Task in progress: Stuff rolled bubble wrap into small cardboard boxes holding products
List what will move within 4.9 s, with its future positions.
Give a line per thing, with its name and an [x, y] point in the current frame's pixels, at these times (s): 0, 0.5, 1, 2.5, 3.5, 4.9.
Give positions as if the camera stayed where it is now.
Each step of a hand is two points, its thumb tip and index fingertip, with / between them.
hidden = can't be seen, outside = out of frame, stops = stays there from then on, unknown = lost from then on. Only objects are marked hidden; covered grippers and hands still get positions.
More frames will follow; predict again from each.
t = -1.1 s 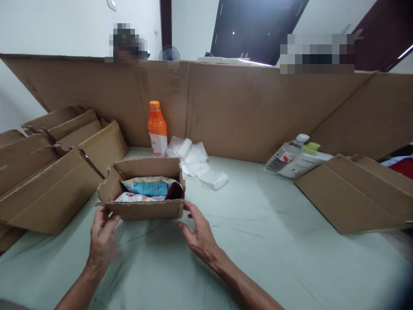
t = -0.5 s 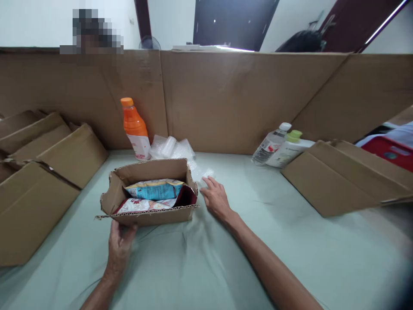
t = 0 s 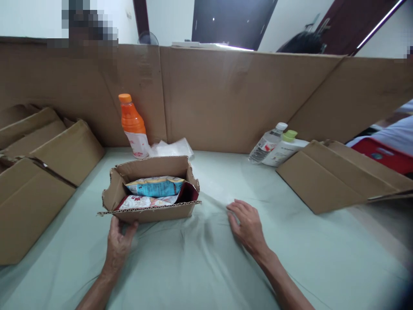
clear bubble wrap strip: [220, 195] [226, 206] [226, 206] [226, 194] [209, 229] [210, 254]
left hand: [136, 218]/[128, 210] [134, 220]/[127, 212] [134, 216]/[128, 206] [140, 238]/[136, 223] [172, 248]/[175, 232] [184, 267]/[196, 251]
right hand: [230, 212]/[225, 208] [205, 218]/[203, 200] [186, 218]/[187, 196] [222, 204]/[218, 203] [204, 255]/[199, 254] [200, 248]/[193, 242]

